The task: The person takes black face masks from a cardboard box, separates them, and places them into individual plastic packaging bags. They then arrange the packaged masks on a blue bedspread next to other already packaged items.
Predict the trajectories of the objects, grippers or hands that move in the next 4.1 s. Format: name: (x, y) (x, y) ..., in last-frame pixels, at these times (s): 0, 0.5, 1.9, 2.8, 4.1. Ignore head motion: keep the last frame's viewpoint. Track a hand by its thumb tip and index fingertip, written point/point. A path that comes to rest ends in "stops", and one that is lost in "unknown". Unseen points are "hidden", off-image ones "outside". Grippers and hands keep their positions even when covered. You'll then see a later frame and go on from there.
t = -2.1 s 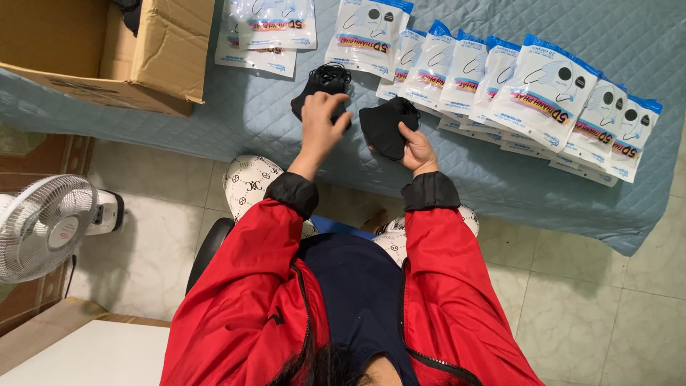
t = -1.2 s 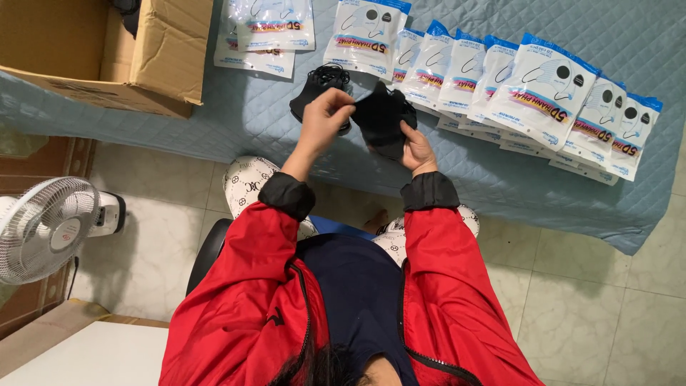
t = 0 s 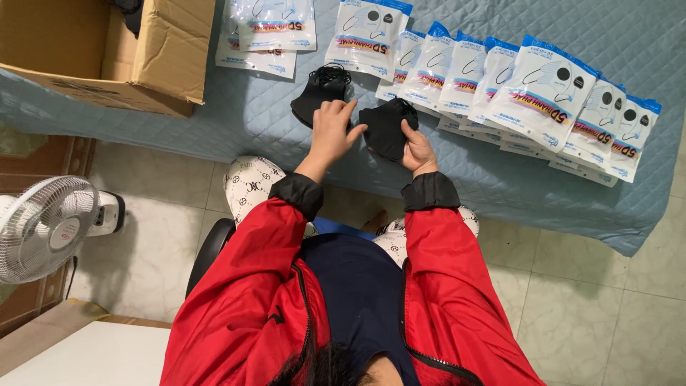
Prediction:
left hand: (364, 125)/(357, 103) (364, 127)/(363, 122) (354, 118)/(349, 100) (367, 133)/(366, 118) (312, 101)/(305, 82)

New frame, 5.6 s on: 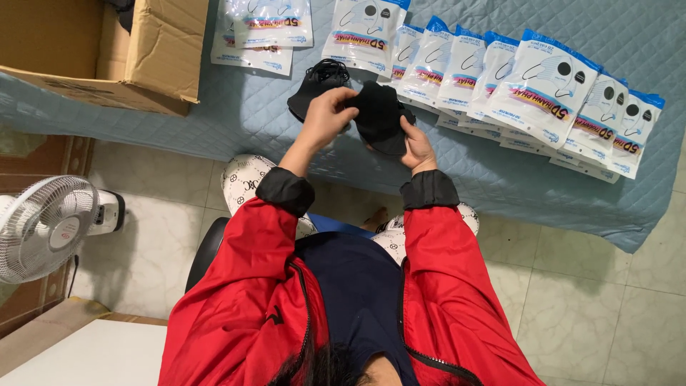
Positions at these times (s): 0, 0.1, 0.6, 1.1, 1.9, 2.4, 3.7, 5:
black face mask: (375, 109) (363, 93) (322, 97) hidden hidden hidden hidden hidden
black face mask: hidden hidden hidden hidden (374, 107) (321, 95) hidden hidden
left hand: (356, 111)/(357, 94) (338, 94)/(340, 78) (298, 101)/(298, 85) (360, 124)/(360, 111) (351, 106)/(356, 95) (293, 99)/(295, 86) (369, 118)/(364, 110) (304, 101)/(290, 82)

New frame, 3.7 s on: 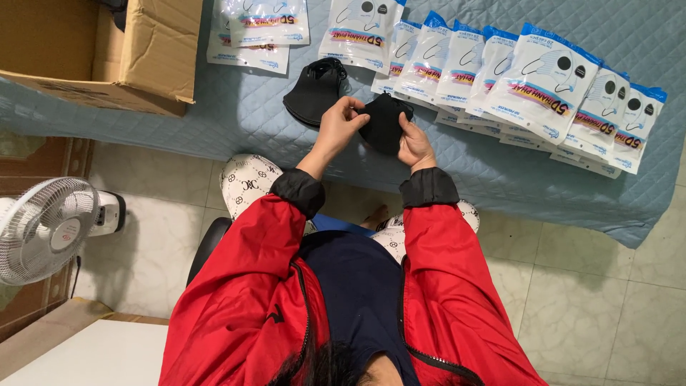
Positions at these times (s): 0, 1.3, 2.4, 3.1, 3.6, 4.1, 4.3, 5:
stack of black face masks: (313, 93) (313, 93) (313, 93) (313, 93) (298, 93) (289, 93) (294, 106) (183, 162)
small bunch of black face masks: (384, 125) (377, 119) (377, 127) (336, 97) hidden hidden hidden hidden
left hand: (367, 117)/(362, 108) (302, 100)/(288, 81) (344, 95)/(348, 85) (288, 93)/(286, 82) (313, 109)/(302, 98) (311, 118)/(305, 95) (306, 121)/(309, 96) (304, 156)/(307, 109)
right hand: (400, 113)/(383, 109) (394, 118)/(388, 110) (392, 119)/(389, 105) (356, 98)/(363, 78) (329, 115)/(355, 92) (326, 108)/(335, 96) (318, 114)/(328, 92) (288, 140)/(299, 135)

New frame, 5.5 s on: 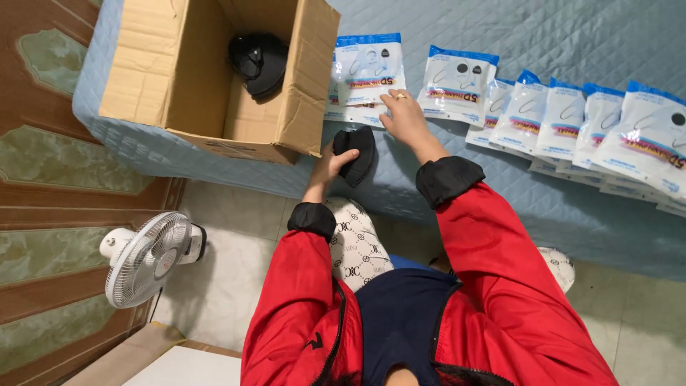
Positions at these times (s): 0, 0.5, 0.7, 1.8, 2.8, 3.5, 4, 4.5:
stack of black face masks: (356, 154) (345, 151) (351, 156) (429, 233) (415, 226) (429, 234) (433, 229) (426, 220)
white and blue plastic mask bag: (370, 70) (371, 68) (383, 70) (446, 157) (435, 164) (434, 164) (440, 168) (437, 155)
left hand: (365, 150)/(352, 140) (361, 145)/(344, 134) (364, 148)/(348, 137) (403, 184)/(386, 157) (395, 170)/(390, 166) (397, 190)/(396, 179) (400, 187)/(394, 170) (398, 185)/(395, 166)
right hand: (381, 117)/(381, 97) (386, 93)/(391, 96) (392, 91)/(398, 92) (408, 180)/(413, 185) (405, 187)/(409, 190) (399, 187)/(405, 188) (405, 182)/(414, 163) (405, 176)/(404, 166)

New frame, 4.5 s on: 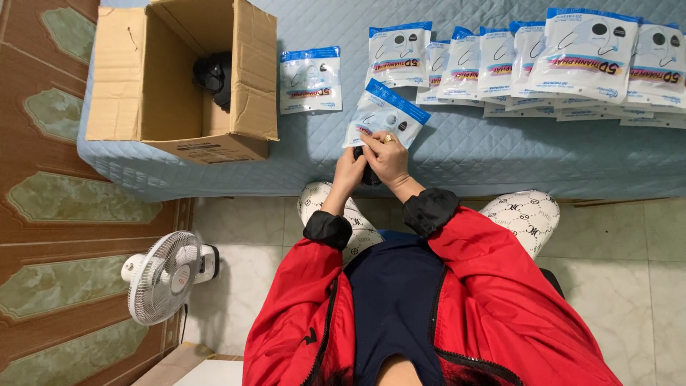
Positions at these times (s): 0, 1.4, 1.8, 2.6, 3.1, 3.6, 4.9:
white and blue plastic mask bag: (384, 118) (374, 124) (432, 66) stops
thick bundle of black face masks: (214, 77) (214, 77) (214, 77) (228, 82) (229, 87) (228, 90) (415, 126)
left hand: (363, 158)/(359, 142) (373, 145)/(371, 136) (340, 144)/(344, 131) (217, 66)/(223, 55) (232, 83)/(223, 67) (234, 92)/(222, 74) (348, 143)/(327, 113)
right hand: (363, 145)/(359, 136) (379, 144)/(381, 141) (440, 76)/(443, 85) (351, 127)/(353, 126) (352, 129)/(354, 127) (349, 126)/(352, 125) (423, 139)/(428, 121)

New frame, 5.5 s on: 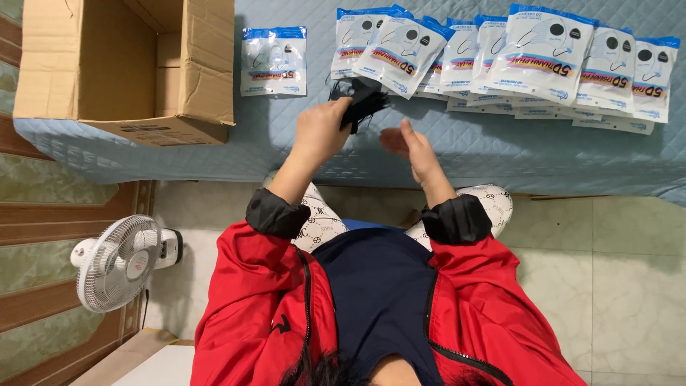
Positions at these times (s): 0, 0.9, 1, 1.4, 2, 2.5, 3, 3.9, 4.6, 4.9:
thick bundle of black face masks: (359, 103) (385, 127) (384, 126) (385, 126) (382, 129) (382, 131) (381, 130) (380, 128) (389, 127) (393, 124)
left hand: (348, 126)/(350, 103) (357, 140)/(351, 123) (364, 135)/(356, 114) (364, 133)/(358, 113) (302, 118)/(297, 113) (303, 126)/(295, 117) (351, 127)/(339, 112) (301, 103)/(297, 102) (318, 116)/(315, 110) (370, 138)/(361, 123)
right hand: (405, 120)/(383, 130) (401, 119)/(384, 118) (398, 120)/(382, 120) (398, 121)/(385, 119) (395, 125)/(385, 124) (394, 125)/(385, 124) (392, 124)/(381, 125) (390, 127)/(382, 125) (398, 124)/(390, 122) (402, 124)/(394, 122)

